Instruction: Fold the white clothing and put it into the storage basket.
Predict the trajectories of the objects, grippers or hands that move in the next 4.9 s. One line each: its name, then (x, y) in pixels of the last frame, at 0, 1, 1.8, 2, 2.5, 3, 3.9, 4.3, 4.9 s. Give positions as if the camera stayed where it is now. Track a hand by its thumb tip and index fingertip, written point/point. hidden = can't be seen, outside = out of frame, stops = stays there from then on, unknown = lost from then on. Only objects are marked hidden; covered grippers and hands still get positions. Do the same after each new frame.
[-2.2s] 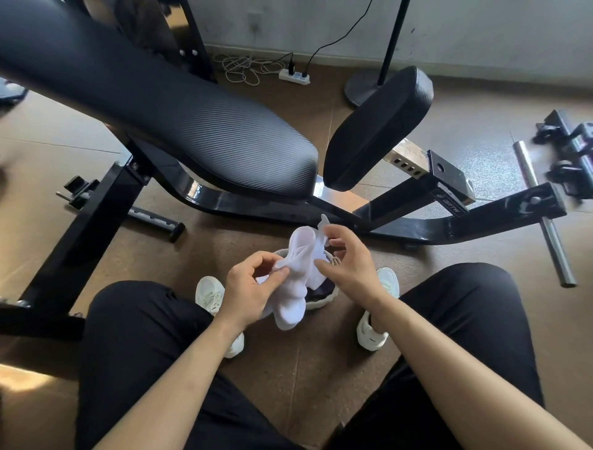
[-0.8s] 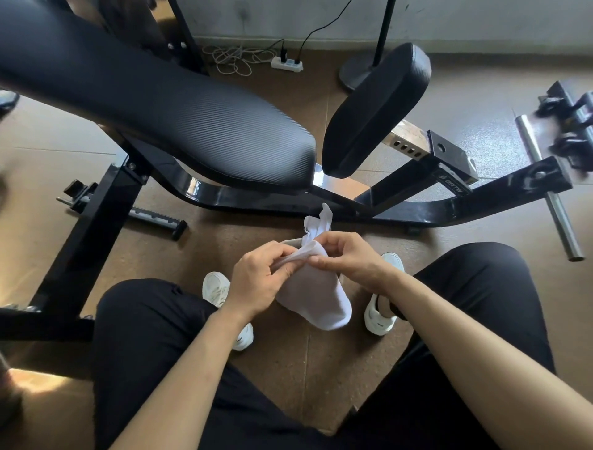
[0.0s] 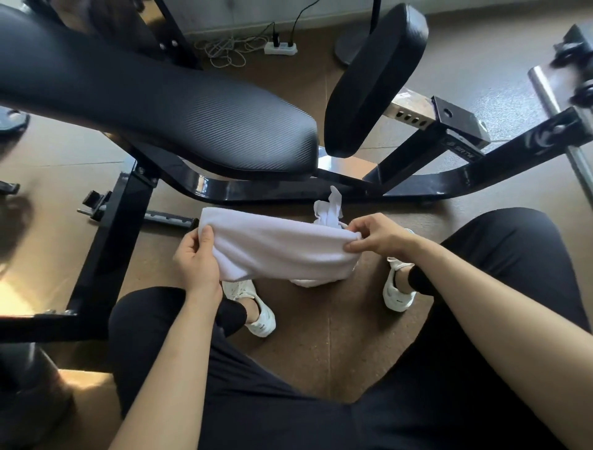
white cloth garment: (278, 248) (299, 243) (307, 239) (309, 239) (311, 244) (303, 239) (302, 229) (308, 247) (301, 243)
left hand: (204, 227)/(210, 229) (227, 239)/(228, 223) (250, 243)/(234, 211) (266, 246)/(252, 210) (312, 246)/(302, 209) (285, 239)/(284, 208) (287, 253)/(280, 211) (302, 261)/(286, 212) (302, 260)/(280, 210)
right hand: (345, 250)/(347, 245) (365, 210)/(364, 195) (372, 196)/(372, 192) (355, 205)/(356, 198) (311, 222)/(313, 209) (324, 227)/(314, 203) (323, 248)/(313, 197) (331, 254)/(305, 207) (311, 252)/(301, 201)

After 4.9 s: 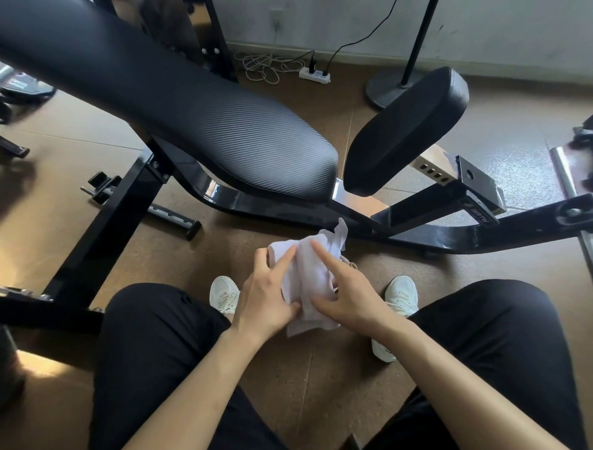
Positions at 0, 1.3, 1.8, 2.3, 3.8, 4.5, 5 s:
white cloth garment: (306, 280) (307, 313) (302, 289) (295, 270) (302, 277) (307, 269) (307, 269)
white cloth garment: (335, 238) (335, 238) (335, 238) (335, 238) (323, 205) (344, 213) (299, 366)
left hand: (303, 298)/(290, 241) (298, 295)/(289, 283) (304, 295)/(300, 269) (292, 290)/(291, 268) (306, 286)/(302, 259) (337, 254)/(343, 268) (290, 267)/(299, 277)
right hand: (314, 292)/(315, 237) (309, 342)/(301, 278) (300, 304)/(302, 267) (295, 291)/(292, 261) (363, 224)/(365, 226) (365, 219)/(359, 217) (364, 271)/(362, 271)

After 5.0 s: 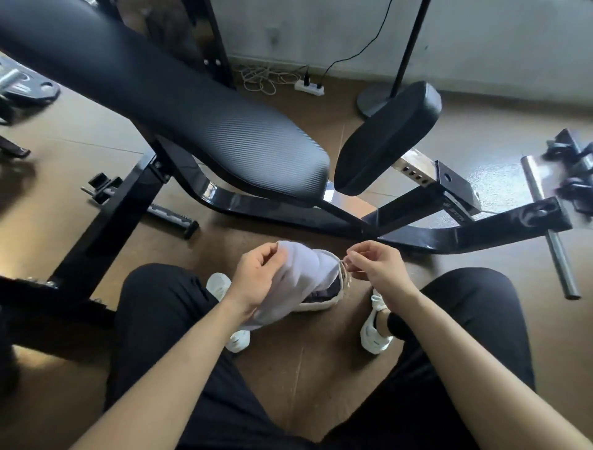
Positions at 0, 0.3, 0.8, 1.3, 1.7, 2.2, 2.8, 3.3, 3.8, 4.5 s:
white cloth garment: (289, 281) (289, 330) (300, 324) (289, 282) (286, 279) (251, 300) (286, 308) (278, 281) (298, 275) (302, 320)
left hand: (284, 249)/(291, 257) (307, 284)/(305, 297) (298, 288)/(295, 289) (243, 248)/(247, 249) (222, 244)/(226, 248) (282, 270)/(282, 271) (270, 260)/(271, 264) (228, 234)/(234, 239) (249, 248)/(252, 250) (301, 286)/(300, 284)
right hand: (349, 254)/(347, 255) (315, 285)/(305, 267) (312, 301)/(328, 301) (346, 285)/(344, 285) (373, 263)/(374, 264) (332, 271)/(331, 255) (317, 294)/(319, 297) (333, 294)/(334, 293) (346, 263)/(348, 255) (315, 282)/(317, 280)

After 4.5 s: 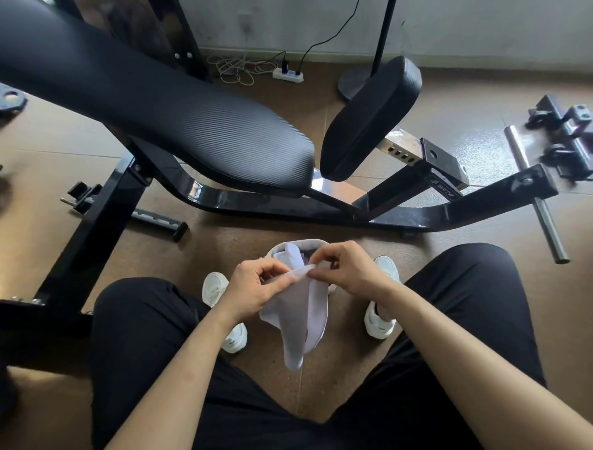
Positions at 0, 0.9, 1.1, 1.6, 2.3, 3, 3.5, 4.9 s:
white cloth garment: (298, 311) (322, 257) (311, 264) (288, 284) (297, 300) (287, 278) (288, 266) (305, 277)
left hand: (294, 277)/(293, 276) (256, 255)/(258, 255) (260, 249)/(263, 252) (281, 258)/(282, 251) (301, 273)/(302, 259) (236, 238)/(241, 235) (231, 238)/(236, 235) (236, 247)/(239, 247)
right hand: (308, 272)/(311, 270) (383, 214)/(385, 211) (358, 232)/(362, 223) (318, 262)/(309, 257) (298, 267)/(307, 265) (337, 291)/(338, 286) (363, 256)/(357, 254) (374, 245)/(373, 245)

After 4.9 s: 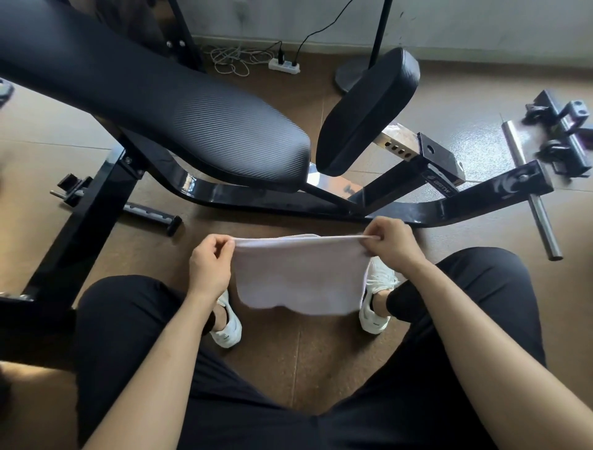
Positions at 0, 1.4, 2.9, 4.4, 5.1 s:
white cloth garment: (299, 274) (297, 260) (306, 272) (334, 258) (321, 251)
left hand: (229, 244)/(232, 243) (247, 245)/(249, 245) (275, 254)/(275, 246) (292, 289)/(290, 282) (260, 247)/(263, 253)
right hand: (369, 242)/(368, 242) (338, 233)/(341, 237) (325, 243)/(327, 239) (380, 204)/(385, 207) (377, 214)/(381, 215)

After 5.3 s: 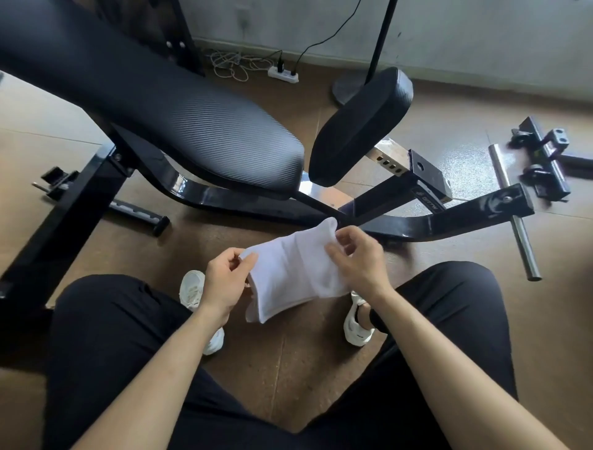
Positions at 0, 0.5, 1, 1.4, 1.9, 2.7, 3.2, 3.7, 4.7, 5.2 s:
white cloth garment: (292, 269) (277, 281) (288, 279) (295, 272) (286, 281) (288, 259) (287, 258) (283, 263) (290, 258) (290, 275)
left hand: (252, 253)/(255, 256) (265, 256)/(266, 254) (275, 260)/(285, 253) (282, 289)/(275, 241) (269, 252)/(262, 244) (288, 274)/(254, 221) (289, 286)/(262, 228) (287, 271)/(266, 225) (292, 270)/(287, 238) (297, 284)/(289, 241)
right hand: (328, 243)/(331, 241) (283, 269)/(282, 249) (283, 263)/(294, 247) (308, 255)/(303, 251) (300, 265)/(304, 238) (287, 283)/(303, 223) (288, 284)/(288, 235) (298, 268)/(291, 233) (301, 271)/(300, 229) (296, 291)/(298, 235)

